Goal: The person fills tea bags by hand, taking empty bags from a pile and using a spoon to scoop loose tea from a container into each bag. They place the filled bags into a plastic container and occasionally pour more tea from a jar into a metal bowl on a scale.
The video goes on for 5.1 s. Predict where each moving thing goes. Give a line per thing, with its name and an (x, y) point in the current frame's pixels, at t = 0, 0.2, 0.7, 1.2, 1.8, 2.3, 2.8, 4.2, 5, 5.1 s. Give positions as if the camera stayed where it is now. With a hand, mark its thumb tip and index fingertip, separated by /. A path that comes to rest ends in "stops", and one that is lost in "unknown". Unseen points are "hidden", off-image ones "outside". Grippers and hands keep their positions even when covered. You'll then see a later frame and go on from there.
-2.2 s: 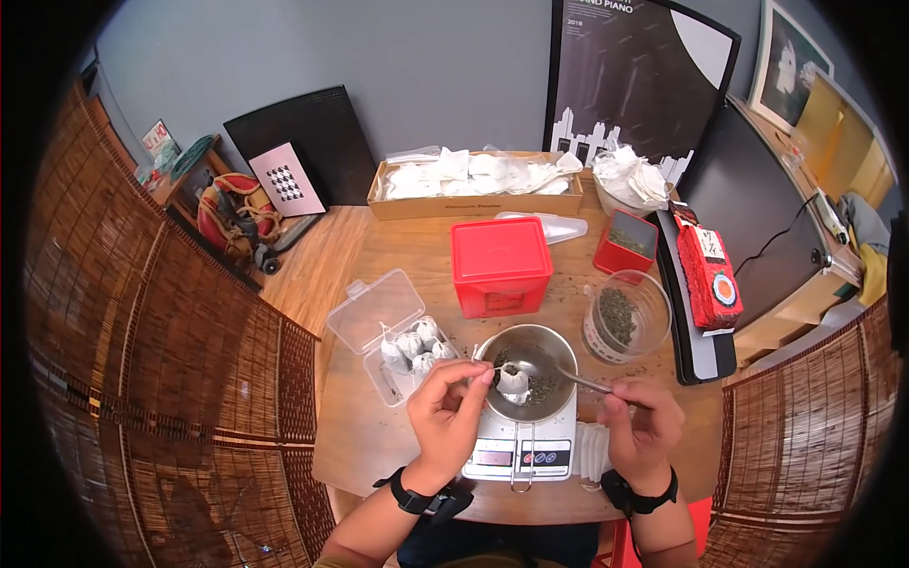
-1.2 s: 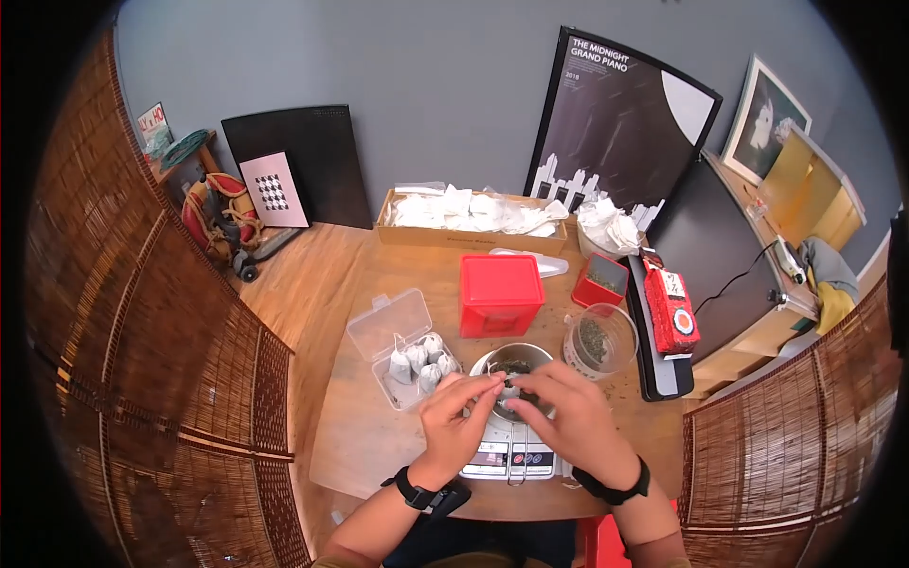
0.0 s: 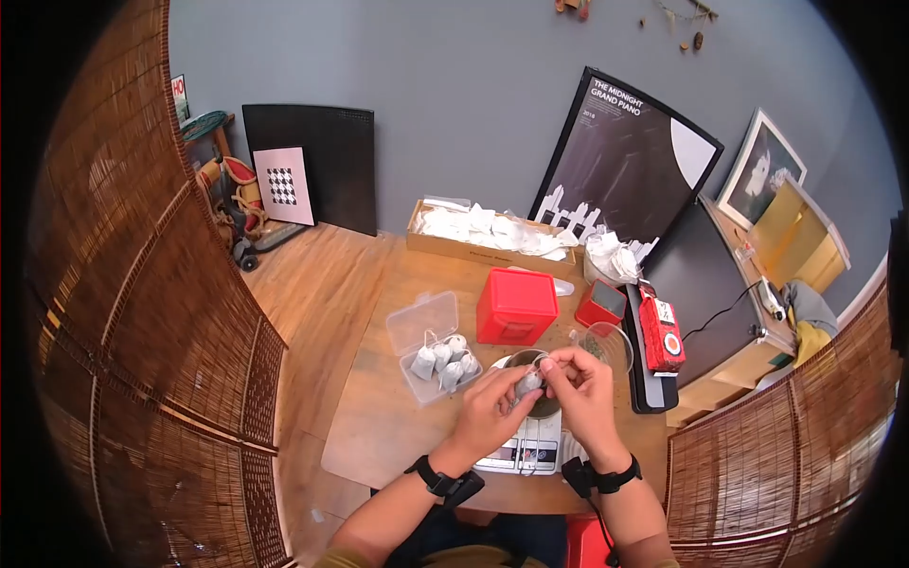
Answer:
white drawstring tea bag: (528, 383) (530, 382) (445, 359) hidden hidden hidden hidden hidden hidden hidden
white drawstring tea bag: hidden hidden hidden hidden (606, 448) (574, 495) (558, 501) (512, 337) stops
clear plastic jar of loose tea: (604, 349) (604, 349) (604, 349) (604, 349) (604, 349) (604, 349) (604, 349) (643, 342) (582, 352) (582, 351)
left hand: (536, 394)/(530, 367) (535, 394)/(531, 367) (454, 368)/(445, 351) (451, 385)/(442, 367) (477, 404)/(469, 381) (560, 505)/(563, 483) (536, 509)/(544, 497) (505, 361)/(497, 355) stops
right hand: (544, 363)/(540, 365) (551, 362)/(547, 361) (583, 409)/(578, 402) (623, 436)/(620, 435) (609, 468)/(613, 463) (585, 506)/(594, 502) (575, 511)/(583, 507) (627, 378)/(664, 376) (583, 397)/(605, 393) (580, 397)/(601, 395)

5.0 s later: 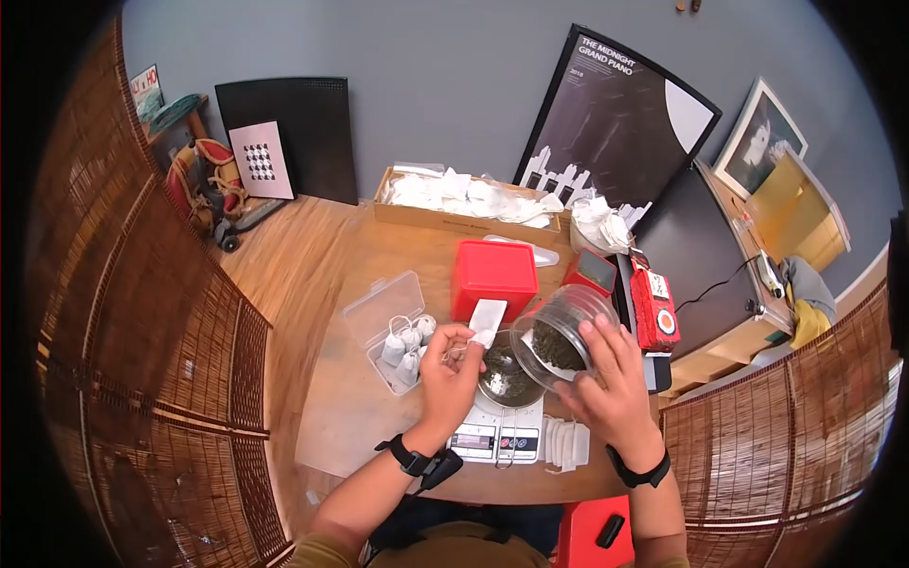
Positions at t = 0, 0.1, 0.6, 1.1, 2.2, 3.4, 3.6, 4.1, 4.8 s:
white drawstring tea bag: (486, 322) (486, 322) (486, 322) (485, 323) (493, 329) (520, 376) (513, 368) (524, 347) (517, 351)
clear plastic jar of loose tea: (564, 335) (565, 335) (569, 332) (580, 333) (591, 330) stops
left hand: (479, 342)/(472, 333) (479, 342)/(472, 334) (480, 344)/(475, 335) (479, 342)/(474, 334) (481, 341)/(482, 332) (501, 372)/(504, 363) (495, 355)/(498, 353) (495, 345)/(501, 340) (498, 358)/(502, 344)
right hand: (564, 387)/(589, 384) (561, 386)/(584, 386) (563, 382)/(571, 384) (564, 382)/(576, 386) (587, 351)/(619, 354) (541, 381)/(542, 370) (538, 378)/(543, 372) (546, 364)/(548, 358) (538, 373)/(542, 358)

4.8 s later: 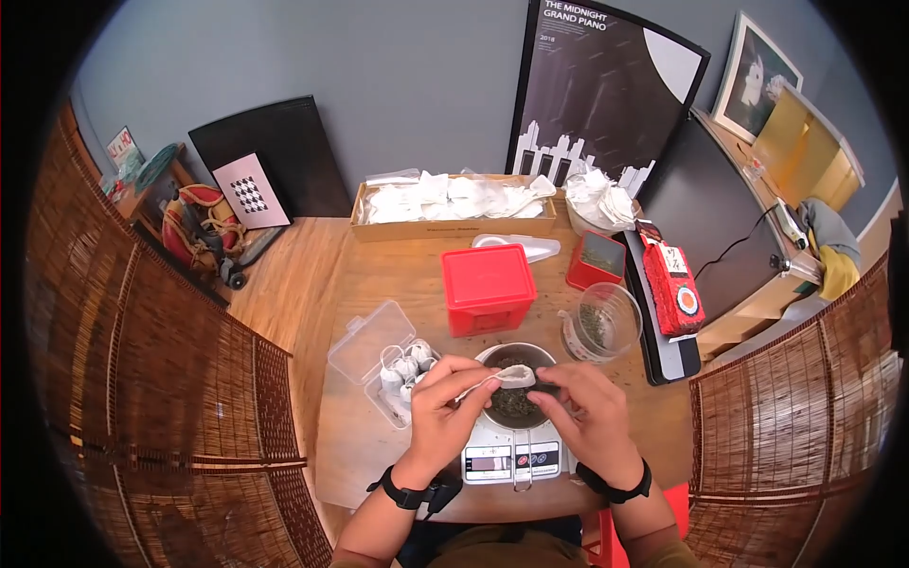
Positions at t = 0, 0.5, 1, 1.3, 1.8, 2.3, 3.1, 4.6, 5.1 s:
white drawstring tea bag: (514, 376) (515, 384) (510, 388) (493, 377) (492, 396) (507, 397) (506, 395) stops
metal spoon: (563, 387) (563, 387) (563, 387) (563, 387) (563, 386) (571, 380) (586, 380) (569, 399) (562, 403)
left hand: (494, 385)/(498, 370) (498, 391)/(505, 378) (495, 388)/(504, 373) (475, 376)/(481, 372) (467, 381)/(473, 380) (496, 388)/(501, 381) (495, 384)/(501, 375) (492, 381)/(497, 372) (490, 379)/(498, 371)
right hand: (540, 398)/(543, 382) (533, 398)/(531, 388) (524, 406)/(526, 394) (581, 393)/(600, 375) (584, 386)/(578, 380) (605, 379)/(598, 376) (628, 374)/(616, 373) (589, 409)/(590, 401) (584, 417)/(585, 407)

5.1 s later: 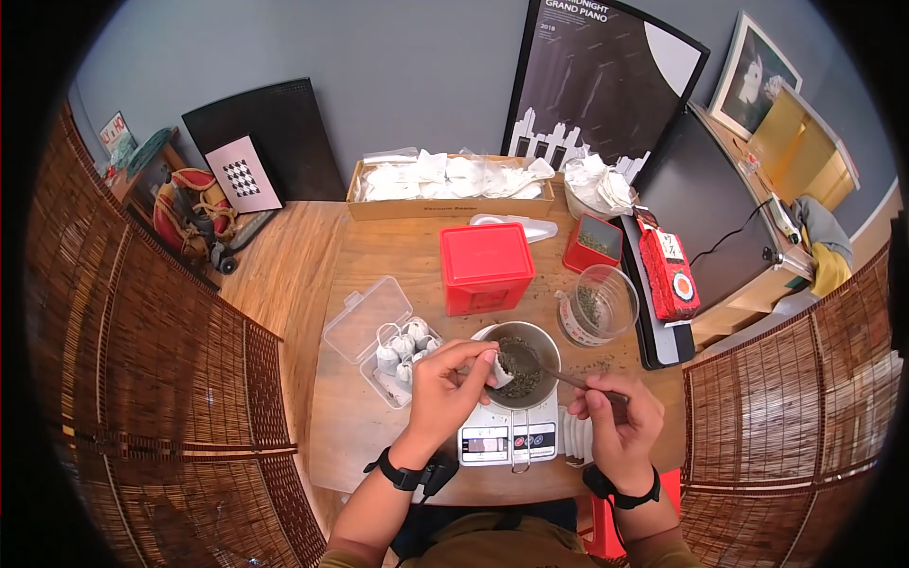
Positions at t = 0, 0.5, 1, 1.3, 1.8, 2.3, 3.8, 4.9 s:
metal spoon: (565, 378) (577, 377) (596, 384) (596, 376) (595, 364) (594, 353) (577, 372) (578, 369)
right hand: (587, 393)/(588, 382) (599, 395)/(602, 385) (614, 392)/(616, 386) (545, 378)/(546, 367) (525, 369)/(529, 362) (617, 359)/(608, 352) (608, 375)/(596, 369) (602, 377)/(593, 369)

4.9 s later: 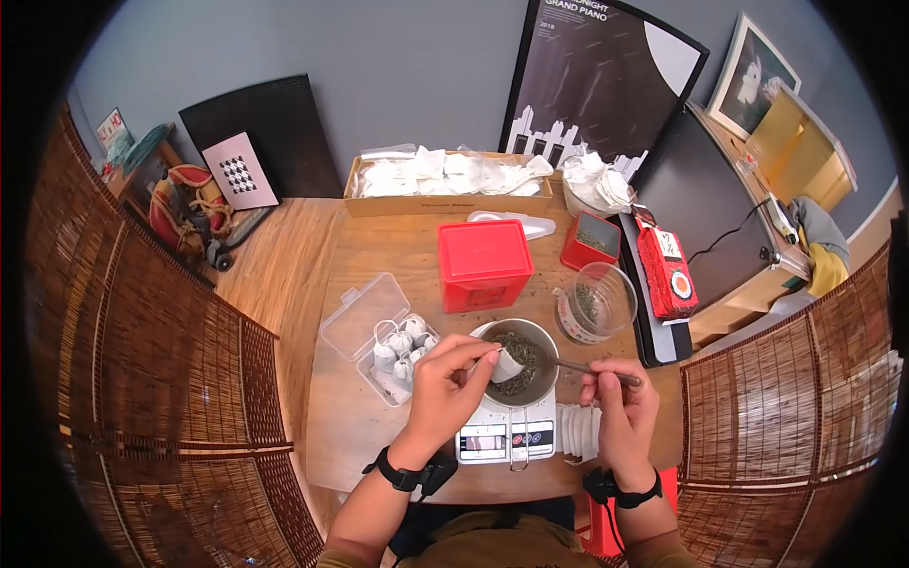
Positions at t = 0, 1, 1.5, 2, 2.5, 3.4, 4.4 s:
metal spoon: (577, 366) (553, 389) (559, 380) (592, 372) (582, 373) (549, 400) (552, 400)
right hand: (601, 375)/(592, 366) (576, 383)/(572, 382) (578, 384)/(570, 376) (619, 376)/(606, 367) (607, 382)/(599, 371) (562, 409)/(558, 399) (554, 406)/(552, 393)

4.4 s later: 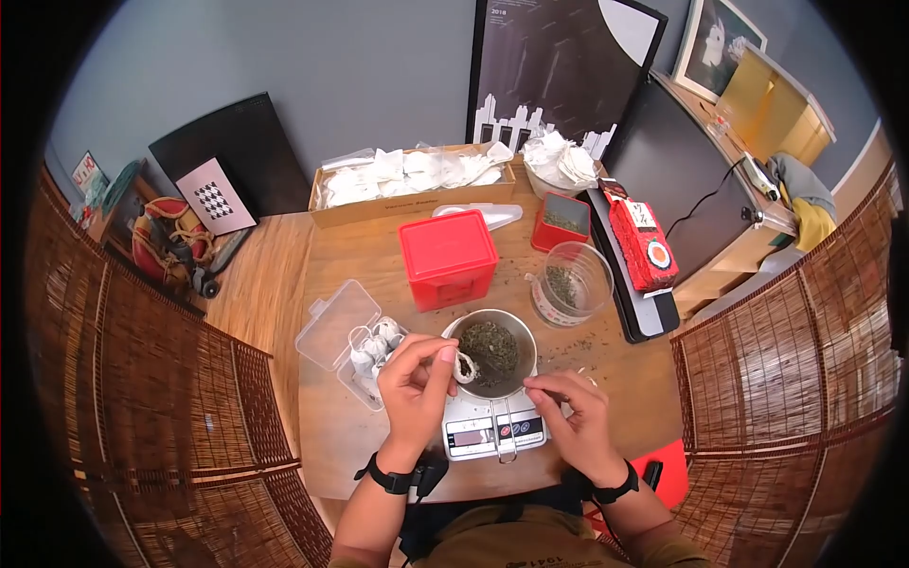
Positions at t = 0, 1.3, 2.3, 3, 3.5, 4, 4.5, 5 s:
white drawstring tea bag: (464, 368) (464, 355) (464, 375) (478, 366) (477, 368) (484, 371) stops
metal spoon: (530, 388) (527, 376) (528, 365) (552, 354) stops
left hand: (449, 352)/(455, 344) (442, 356)/(449, 357) (440, 356)/(448, 358) (464, 352)/(468, 342) (463, 350)/(467, 342) (466, 356)/(471, 344) (473, 358)/(476, 344) (474, 357)/(474, 343)
right hand: (533, 394)/(529, 381) (527, 388)/(527, 371) (563, 374)/(548, 363) (599, 361)/(581, 353) (606, 362)/(587, 353) (608, 362)/(589, 354) (610, 360)/(592, 353) (601, 366)/(585, 357)

